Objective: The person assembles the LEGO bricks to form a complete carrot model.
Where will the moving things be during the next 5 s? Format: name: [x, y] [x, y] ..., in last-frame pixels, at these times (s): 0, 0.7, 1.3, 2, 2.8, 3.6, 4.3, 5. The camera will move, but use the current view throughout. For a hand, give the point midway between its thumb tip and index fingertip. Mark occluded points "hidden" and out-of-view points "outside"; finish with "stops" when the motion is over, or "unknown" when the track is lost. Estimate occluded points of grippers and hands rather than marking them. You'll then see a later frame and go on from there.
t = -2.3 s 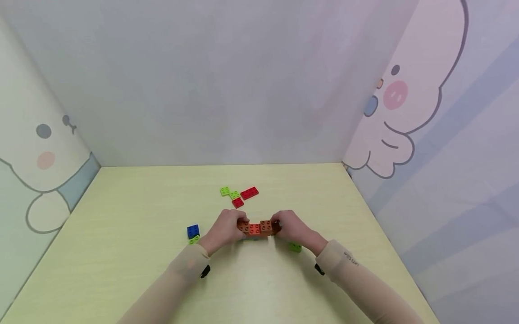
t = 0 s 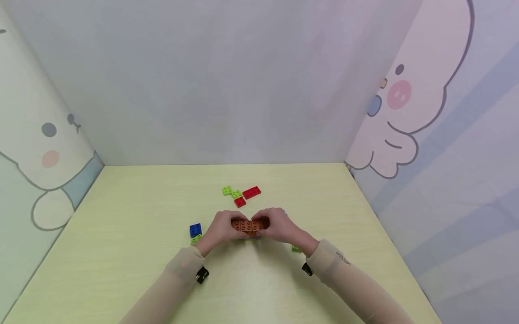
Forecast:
dark blue square LEGO brick: [195, 230] [195, 230] [195, 230] [195, 230] [197, 228] [205, 219] [238, 221] [240, 222]
left hand: [248, 232] [239, 232] [240, 233] [240, 232] [202, 224] [209, 222] [244, 224] [245, 227]

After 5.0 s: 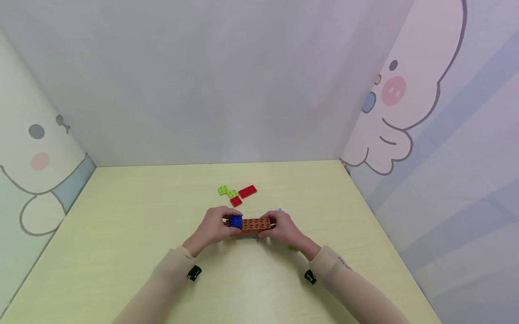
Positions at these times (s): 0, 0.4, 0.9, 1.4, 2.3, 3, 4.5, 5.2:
lime green square LEGO brick: [292, 248] [292, 248] [292, 248] [292, 248] [292, 248] [292, 248] [263, 218] [261, 220]
right hand: [258, 231] [258, 230] [258, 230] [258, 230] [258, 230] [281, 232] [261, 221] [256, 224]

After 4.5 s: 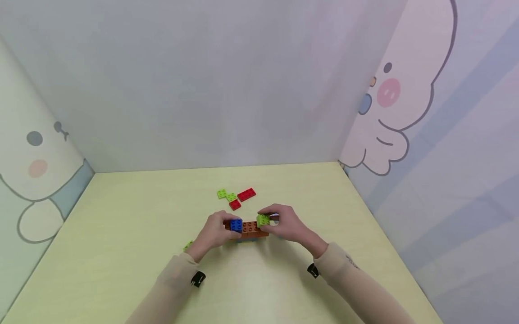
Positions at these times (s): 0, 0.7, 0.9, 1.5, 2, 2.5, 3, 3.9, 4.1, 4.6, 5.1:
right hand: [260, 224] [255, 227] [255, 227] [256, 227] [255, 228] [255, 228] [253, 229] [253, 229] [260, 229] [278, 232] [280, 236]

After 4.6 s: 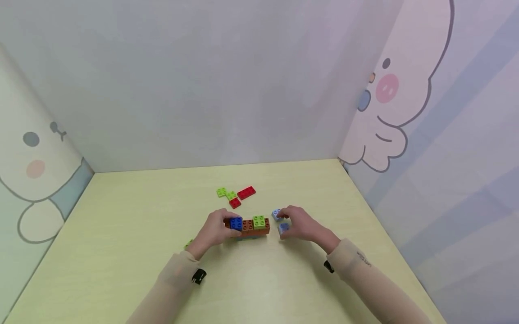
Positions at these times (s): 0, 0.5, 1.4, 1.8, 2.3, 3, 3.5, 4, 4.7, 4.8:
light blue square LEGO brick: [284, 229] [284, 230] [265, 209] [255, 212] [248, 213] [246, 217] stops
right hand: [278, 230] [280, 234] [258, 214] [249, 216] [242, 218] [239, 221] stops

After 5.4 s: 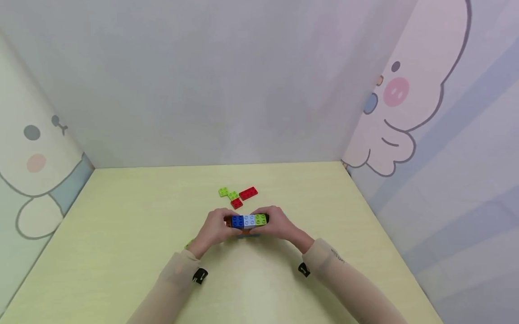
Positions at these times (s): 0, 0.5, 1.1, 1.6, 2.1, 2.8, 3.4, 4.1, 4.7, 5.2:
lime green square LEGO brick: hidden hidden hidden [201, 234] [215, 219] [243, 218] stops
left hand: [240, 227] [233, 226] [198, 246] [199, 238] [219, 222] [248, 220] stops

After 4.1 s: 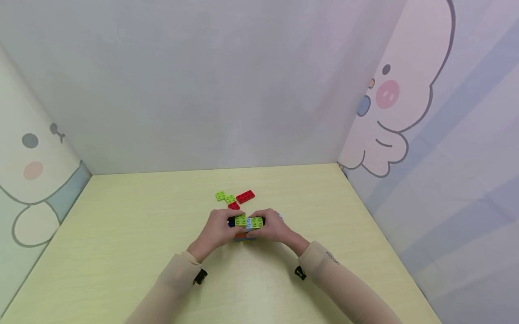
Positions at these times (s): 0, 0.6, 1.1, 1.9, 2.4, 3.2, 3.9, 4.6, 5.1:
light blue square LEGO brick: [280, 215] [280, 215] [280, 215] [280, 215] [276, 219] [275, 212] [265, 210] [254, 217] [252, 218]
right hand: [246, 231] [246, 231] [245, 231] [265, 223] [275, 219] [271, 214] [261, 213] [249, 220] [247, 223]

